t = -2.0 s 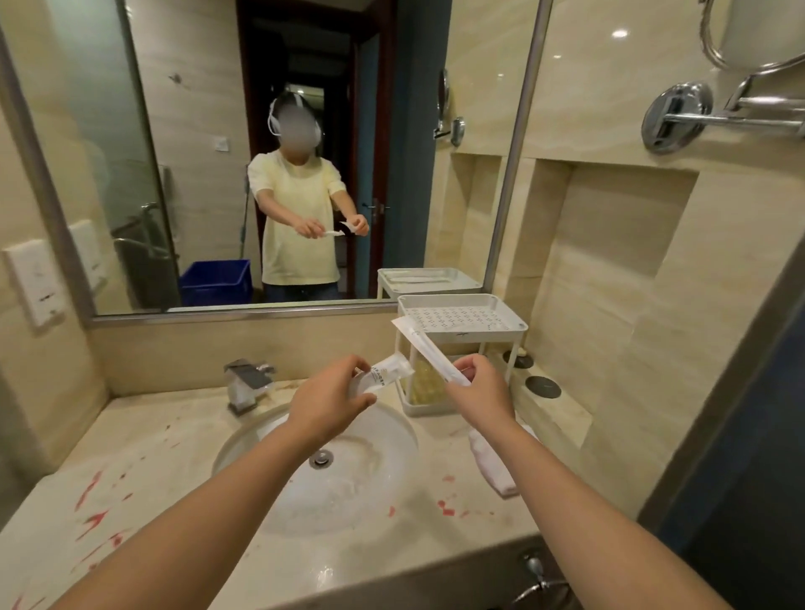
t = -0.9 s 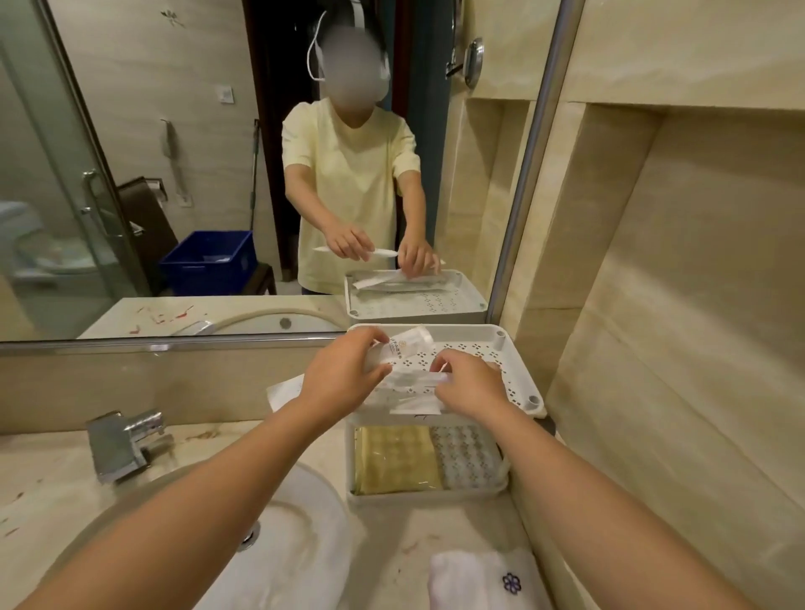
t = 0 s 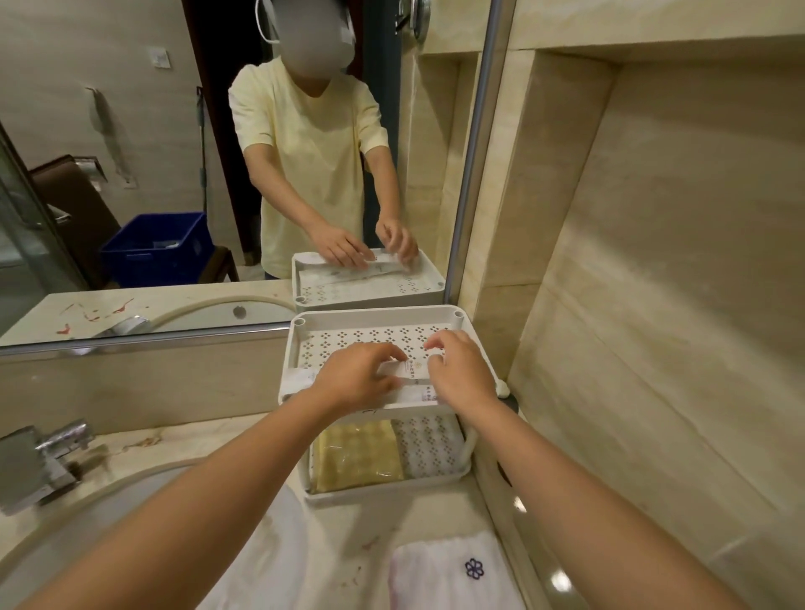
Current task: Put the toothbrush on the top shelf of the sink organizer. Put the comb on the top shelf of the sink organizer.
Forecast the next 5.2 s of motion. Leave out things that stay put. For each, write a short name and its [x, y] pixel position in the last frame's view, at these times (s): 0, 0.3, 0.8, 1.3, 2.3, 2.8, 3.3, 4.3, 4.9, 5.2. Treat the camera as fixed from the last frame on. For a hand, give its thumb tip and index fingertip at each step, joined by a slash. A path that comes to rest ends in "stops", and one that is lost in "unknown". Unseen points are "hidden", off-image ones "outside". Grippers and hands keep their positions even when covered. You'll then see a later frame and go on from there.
white wrapped toothbrush packet: [358, 381] [374, 387] [378, 389] [388, 400] stops
white wrapped toothbrush packet: [409, 394] [402, 393] [389, 398] [392, 404] hidden hidden hidden hidden hidden hidden
left hand: [402, 377]/[403, 354] [387, 368]/[396, 366] [366, 370]/[369, 355] [226, 412]/[215, 382] outside unknown
right hand: [437, 354]/[424, 344] [422, 369]/[412, 376] [404, 361]/[397, 343] [266, 404]/[256, 370] outside unknown

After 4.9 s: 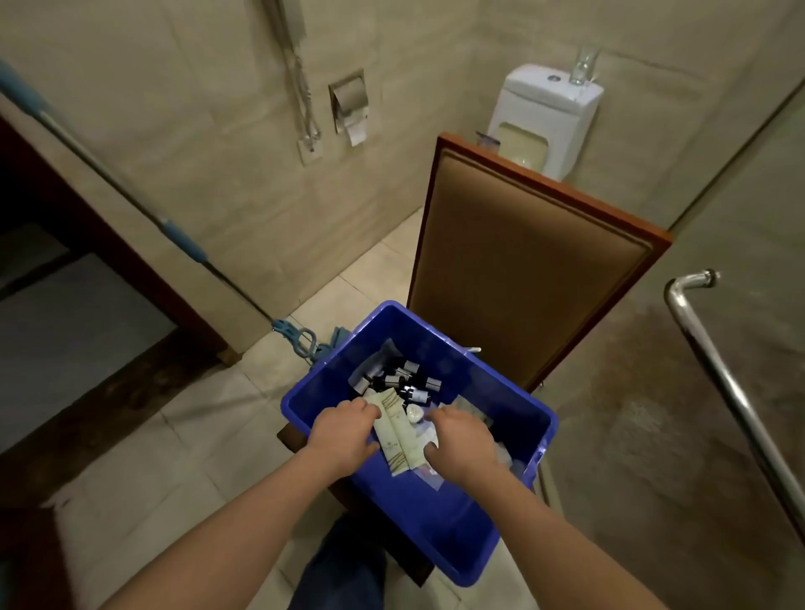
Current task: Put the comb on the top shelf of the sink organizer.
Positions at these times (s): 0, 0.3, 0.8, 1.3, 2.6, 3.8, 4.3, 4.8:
long pale yellow comb packets: [398, 431] [398, 431] [398, 431] [393, 417] [457, 430] outside hidden hidden
left hand: [382, 439]/[381, 408] [373, 413]/[378, 392] [372, 419]/[385, 411] [372, 419]/[386, 416] [417, 417]/[422, 415] outside unknown
right hand: [431, 438]/[426, 414] [413, 429]/[415, 410] [400, 431]/[412, 415] [408, 429]/[405, 427] [468, 446]/[470, 440] outside unknown

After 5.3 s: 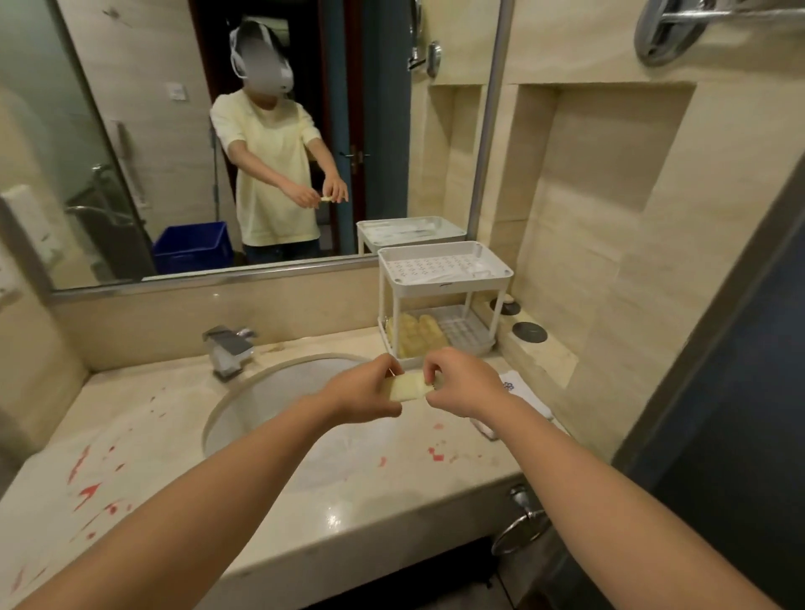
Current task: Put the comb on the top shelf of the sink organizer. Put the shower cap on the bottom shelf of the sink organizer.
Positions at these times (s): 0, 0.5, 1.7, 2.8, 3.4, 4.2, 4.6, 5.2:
long pale yellow comb packets: [410, 386] [429, 289] [435, 265] [435, 265] [435, 265] hidden hidden hidden
left hand: [397, 407]/[399, 377] [424, 301]/[426, 274] [424, 266]/[425, 263] [404, 263]/[400, 255] [309, 350]/[291, 333] outside unknown
right hand: [433, 395]/[429, 385] [449, 298]/[445, 291] [447, 261]/[443, 270] [426, 259]/[415, 257] [337, 339]/[322, 325] outside outside unknown

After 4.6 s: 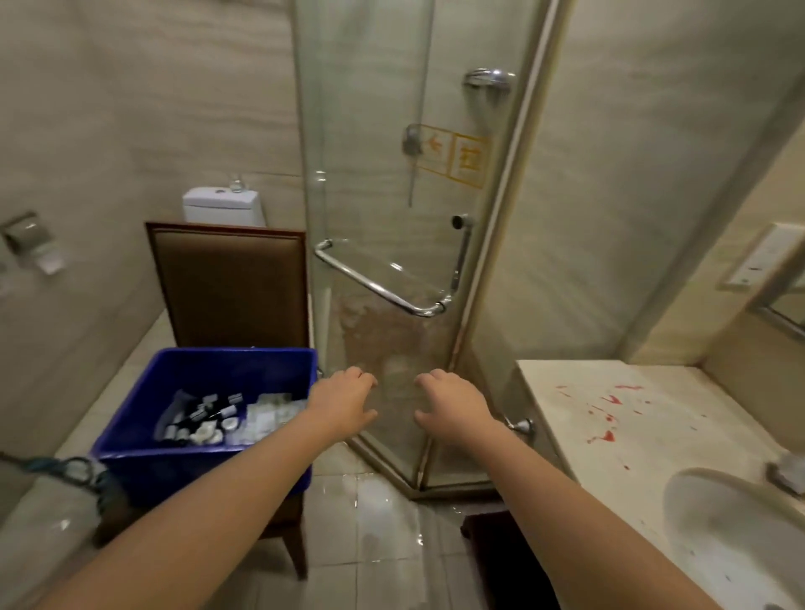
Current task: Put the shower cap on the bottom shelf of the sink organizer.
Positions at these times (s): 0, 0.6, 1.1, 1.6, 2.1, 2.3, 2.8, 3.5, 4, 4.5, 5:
square cream shower cap packets: [279, 415] [279, 415] [279, 415] [279, 415] [279, 415] [279, 415] [279, 415] [283, 413] [271, 391] [274, 359] [332, 346]
left hand: [381, 406]/[378, 375] [279, 378]/[267, 357] [264, 380]/[247, 365] [247, 386]/[234, 374] [237, 384]/[233, 375] [246, 390]/[245, 379] [261, 404]/[263, 393] [259, 403]/[263, 402] [256, 385]/[259, 385] [259, 348]/[272, 337] [326, 323]/[336, 315]
right hand: [414, 407]/[417, 378] [308, 353]/[297, 337] [292, 355]/[276, 344] [279, 362]/[269, 353] [272, 373]/[271, 368] [277, 383]/[277, 377] [285, 407]/[291, 395] [295, 408]/[291, 402] [283, 383]/[278, 384] [280, 350]/[278, 348] [337, 340]/[337, 335]

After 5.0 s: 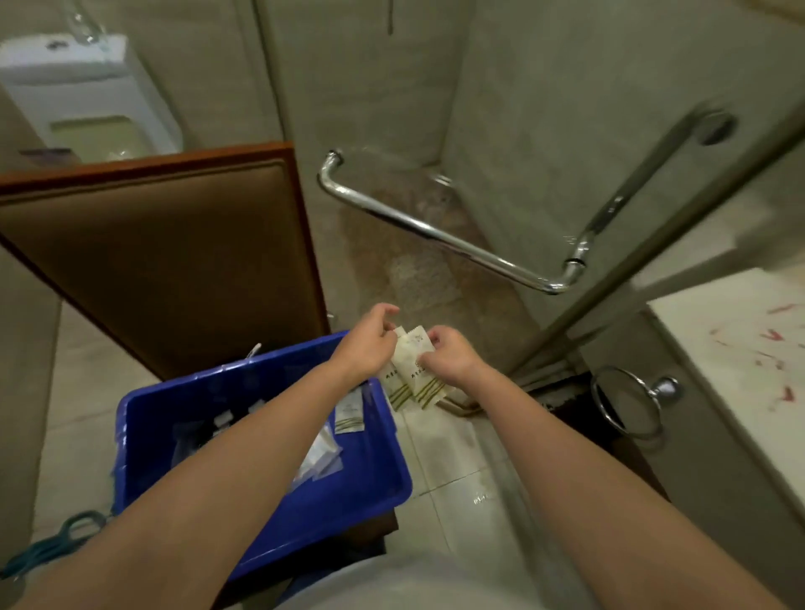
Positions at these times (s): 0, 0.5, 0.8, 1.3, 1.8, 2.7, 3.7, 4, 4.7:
square cream shower cap packets: [411, 365] [622, 429] [757, 528] outside outside outside outside outside outside
left hand: [390, 330]/[396, 308] [623, 439]/[602, 361] [778, 578]/[759, 453] outside outside outside outside outside outside
right hand: [422, 360]/[419, 351] [656, 441]/[658, 425] [799, 549]/outside outside outside outside outside outside outside

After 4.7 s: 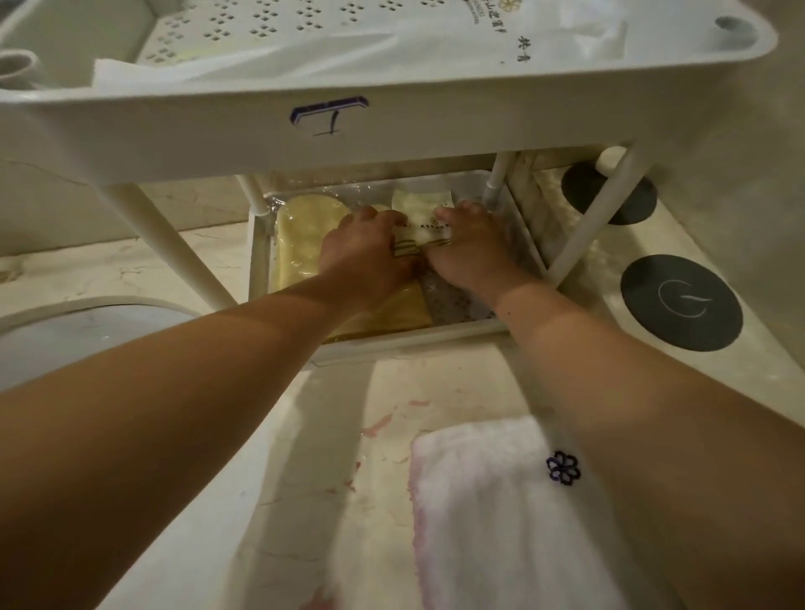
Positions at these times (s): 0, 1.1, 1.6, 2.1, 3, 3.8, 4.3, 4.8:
left hand: [423, 255]/[402, 212] [361, 366]/[327, 289] [57, 556]/[12, 458] outside unknown
right hand: [426, 244]/[435, 205] [395, 382]/[385, 296] [166, 503]/[131, 402] outside unknown

